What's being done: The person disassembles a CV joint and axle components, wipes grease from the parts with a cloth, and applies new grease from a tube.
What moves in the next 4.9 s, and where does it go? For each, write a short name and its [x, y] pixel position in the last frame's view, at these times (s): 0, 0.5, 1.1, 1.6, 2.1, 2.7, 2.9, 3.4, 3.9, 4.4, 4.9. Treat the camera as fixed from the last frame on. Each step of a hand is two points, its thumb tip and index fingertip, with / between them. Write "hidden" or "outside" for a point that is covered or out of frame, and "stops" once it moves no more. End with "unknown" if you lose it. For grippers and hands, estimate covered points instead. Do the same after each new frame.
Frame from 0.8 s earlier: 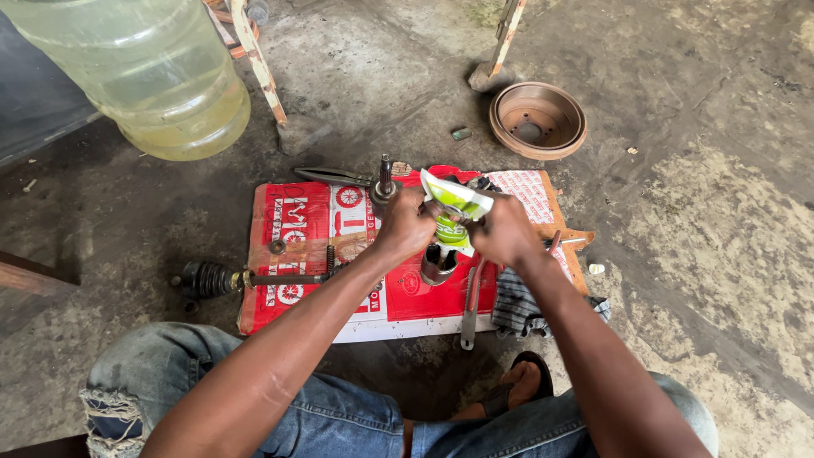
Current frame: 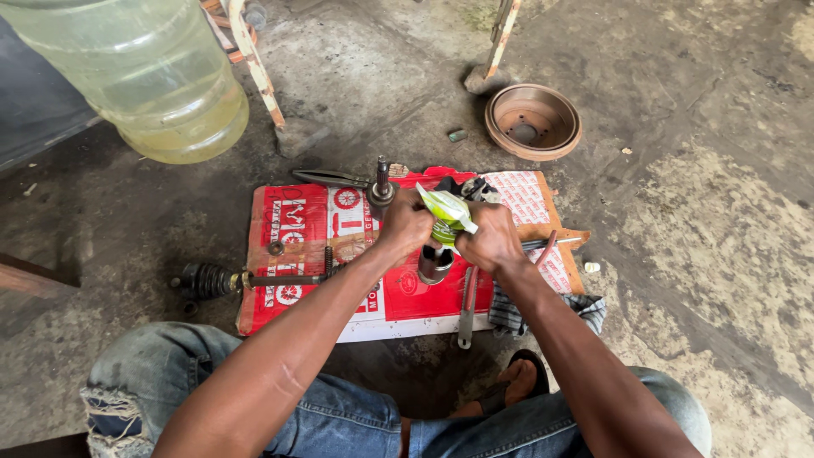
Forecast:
green and white grease pouch: [446, 215] [442, 216] [460, 211] [471, 193] [474, 181] [482, 180] [482, 181] [482, 186] [486, 183] [483, 182] [478, 191]
left hand: [433, 213]/[445, 204] [432, 219]/[446, 206] [445, 208]/[454, 198] [458, 187]/[468, 177] [477, 195]/[478, 171] [485, 223]/[457, 226] [481, 225]/[464, 224] [476, 223]/[483, 195] [483, 208]/[484, 184] [488, 206]/[486, 179] [481, 209]/[481, 164]
right hand: [466, 232]/[458, 213] [459, 233]/[452, 205] [440, 228]/[445, 202] [461, 186]/[453, 175] [457, 186]/[448, 176] [443, 191]/[440, 182] [441, 194]/[440, 185] [440, 192]/[441, 182] [445, 184]/[445, 173] [447, 182]/[452, 146] [437, 190]/[449, 136]

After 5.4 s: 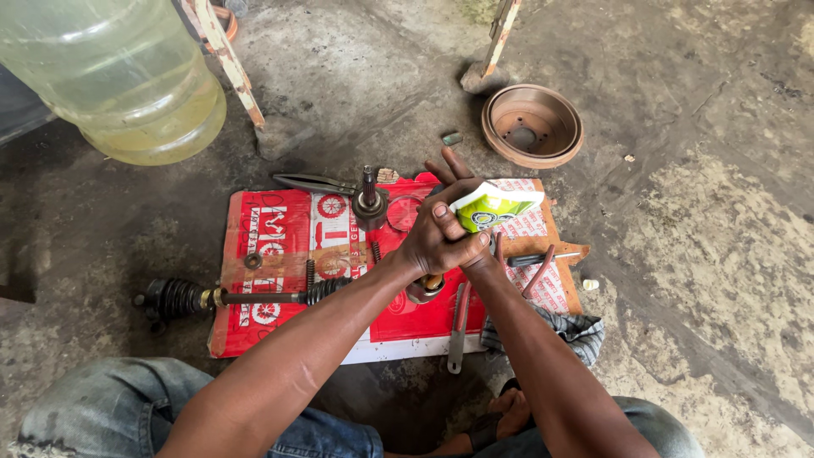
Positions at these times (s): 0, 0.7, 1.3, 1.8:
green and white grease pouch: [483, 212] [462, 179] [404, 217] [386, 217]
left hand: [479, 236]/[488, 186] [481, 178]/[480, 177] [428, 196]/[422, 195] [402, 203]/[390, 193]
right hand: [438, 211]/[450, 156] [450, 185]/[453, 181] [405, 261]/[429, 229] [408, 255]/[423, 211]

